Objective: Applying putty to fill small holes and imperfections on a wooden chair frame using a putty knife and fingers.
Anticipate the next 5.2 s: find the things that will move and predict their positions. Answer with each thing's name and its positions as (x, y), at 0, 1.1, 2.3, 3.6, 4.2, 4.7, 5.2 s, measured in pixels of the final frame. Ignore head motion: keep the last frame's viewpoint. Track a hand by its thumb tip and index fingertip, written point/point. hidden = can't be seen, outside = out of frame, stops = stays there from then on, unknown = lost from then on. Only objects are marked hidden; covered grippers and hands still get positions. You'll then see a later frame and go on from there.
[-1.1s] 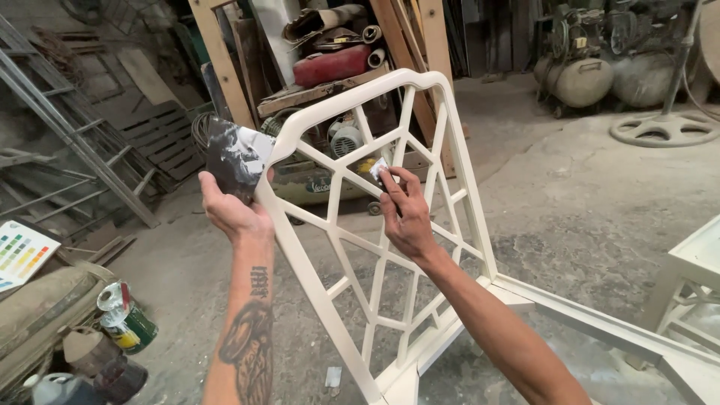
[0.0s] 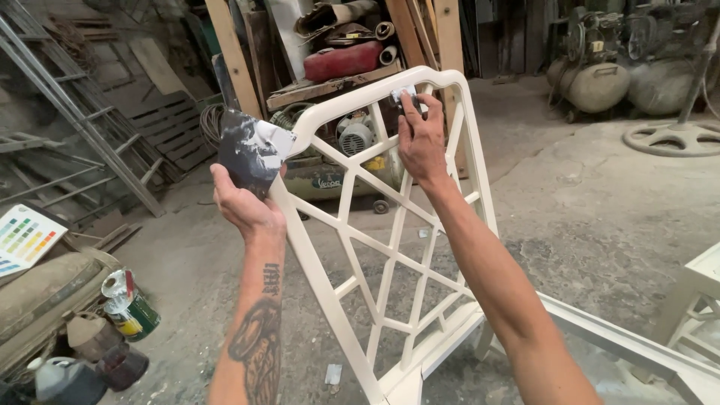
wide dark scraper with putty: (254, 152) (254, 150) (247, 170) (270, 221) (265, 234) (248, 63) (311, 46)
small putty knife: (405, 102) (425, 91) (459, 163) (475, 227) (436, 260) (402, 355) (226, 244)
left hand: (218, 147)/(233, 155) (218, 155)/(232, 156) (217, 178)/(242, 166) (237, 210)/(257, 199) (249, 218)/(265, 210) (193, 41)/(236, 71) (294, 23)/(312, 60)
right hand: (403, 113)/(403, 88) (421, 100)/(419, 81) (461, 176)/(460, 156) (478, 238)/(476, 220) (440, 259)/(444, 250) (402, 325)/(420, 339) (203, 246)/(243, 248)

